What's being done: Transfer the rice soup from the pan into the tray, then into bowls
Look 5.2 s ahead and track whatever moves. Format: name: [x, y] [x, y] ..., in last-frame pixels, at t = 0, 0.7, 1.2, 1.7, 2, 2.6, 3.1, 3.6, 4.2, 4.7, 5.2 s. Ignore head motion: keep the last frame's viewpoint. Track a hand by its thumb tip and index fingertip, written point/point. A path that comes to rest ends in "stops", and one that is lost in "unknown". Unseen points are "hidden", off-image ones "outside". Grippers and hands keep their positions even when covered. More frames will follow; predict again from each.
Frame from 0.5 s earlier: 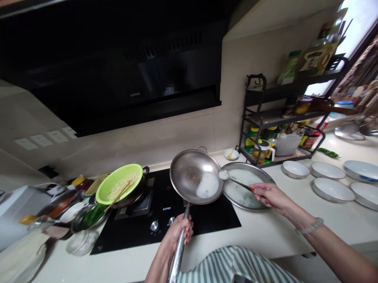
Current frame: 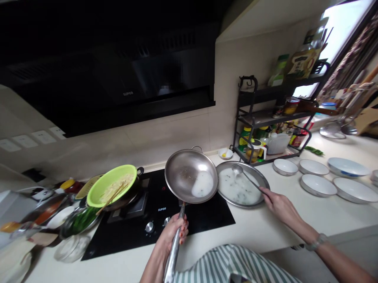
metal ladle: [249, 180] [222, 180] [217, 183] [221, 187] [224, 187] [249, 178] [230, 181] [216, 184] [220, 187] [232, 184] [253, 175]
right hand: [265, 194]/[258, 189] [234, 190]/[228, 187] [226, 189]/[223, 187] [231, 193]/[228, 191] [238, 194]/[234, 191] [264, 197]/[257, 190] [242, 191]/[237, 187] [227, 192]/[221, 190] [232, 193]/[228, 190] [248, 192]/[242, 189] [269, 197]/[261, 186]

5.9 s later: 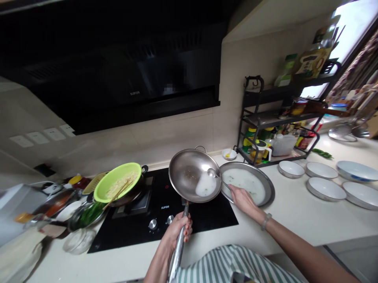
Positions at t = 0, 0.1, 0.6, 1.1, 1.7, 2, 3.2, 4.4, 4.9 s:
metal ladle: [223, 182] [218, 184] [223, 186] [233, 187] [259, 176] [260, 181] [223, 188] [254, 186] [259, 183]
right hand: [233, 192]/[226, 188] [229, 192]/[223, 190] [234, 192]/[231, 190] [248, 195]/[243, 192] [275, 195]/[268, 187] [274, 196]/[267, 190] [235, 194]/[232, 191] [269, 200]/[262, 196] [273, 198]/[267, 192]

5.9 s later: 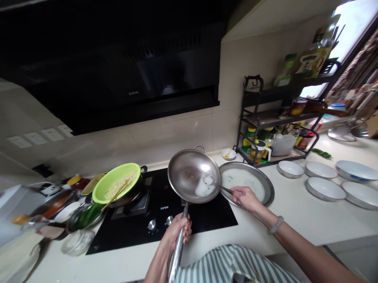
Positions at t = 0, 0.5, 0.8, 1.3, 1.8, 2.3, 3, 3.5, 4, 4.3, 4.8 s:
metal ladle: [221, 187] [225, 189] [227, 190] [246, 185] [255, 178] [236, 182] [219, 184] [226, 189] [232, 191] [244, 188] [254, 179]
right hand: [232, 193]/[229, 190] [238, 194]/[234, 192] [240, 196]/[236, 193] [263, 195]/[257, 191] [273, 205]/[264, 194] [251, 193]/[245, 189] [229, 189]/[225, 190] [240, 196]/[235, 193] [249, 198]/[243, 194] [261, 197]/[255, 194] [270, 201]/[260, 191]

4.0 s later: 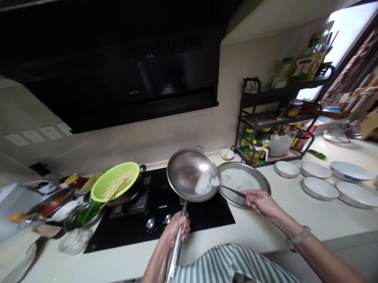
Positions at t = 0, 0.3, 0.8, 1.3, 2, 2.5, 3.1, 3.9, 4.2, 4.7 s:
metal ladle: [230, 189] [241, 187] [251, 179] [219, 177] [220, 187] [227, 187] [251, 186] [217, 182] [217, 188] [221, 190]
right hand: [246, 197]/[241, 193] [258, 195]/[252, 192] [267, 199]/[257, 190] [229, 191]/[222, 186] [233, 193]/[229, 190] [242, 195]/[238, 191] [268, 204]/[260, 197] [228, 193]/[222, 188] [229, 193]/[225, 190] [235, 195]/[230, 194]

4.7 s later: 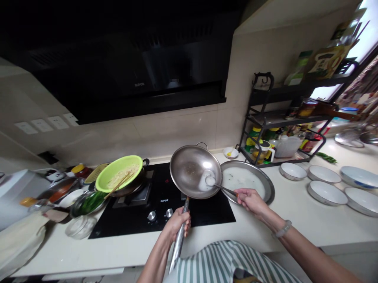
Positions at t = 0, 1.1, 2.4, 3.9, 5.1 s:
metal ladle: [224, 188] [243, 186] [221, 184] [253, 187] [221, 185]
right hand: [237, 195]/[233, 193] [260, 195]/[254, 192] [233, 190]/[228, 189] [267, 201]/[261, 197] [232, 191]/[227, 190]

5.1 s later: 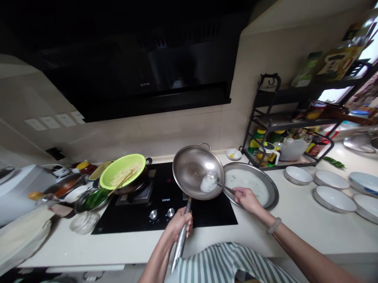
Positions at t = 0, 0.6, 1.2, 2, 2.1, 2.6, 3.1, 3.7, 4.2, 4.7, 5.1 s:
metal ladle: [223, 186] [227, 189] [256, 189] [228, 181] [226, 178] [224, 187] [227, 190] [261, 192] [238, 185] [222, 184] [226, 189]
right hand: [234, 193]/[230, 192] [241, 196]/[236, 193] [272, 201]/[266, 197] [240, 191]/[233, 187] [236, 190]/[230, 185] [236, 193]/[232, 191] [242, 198]/[238, 195] [276, 208]/[269, 202] [253, 199]/[245, 193] [234, 192]/[228, 192] [239, 195]/[235, 192]

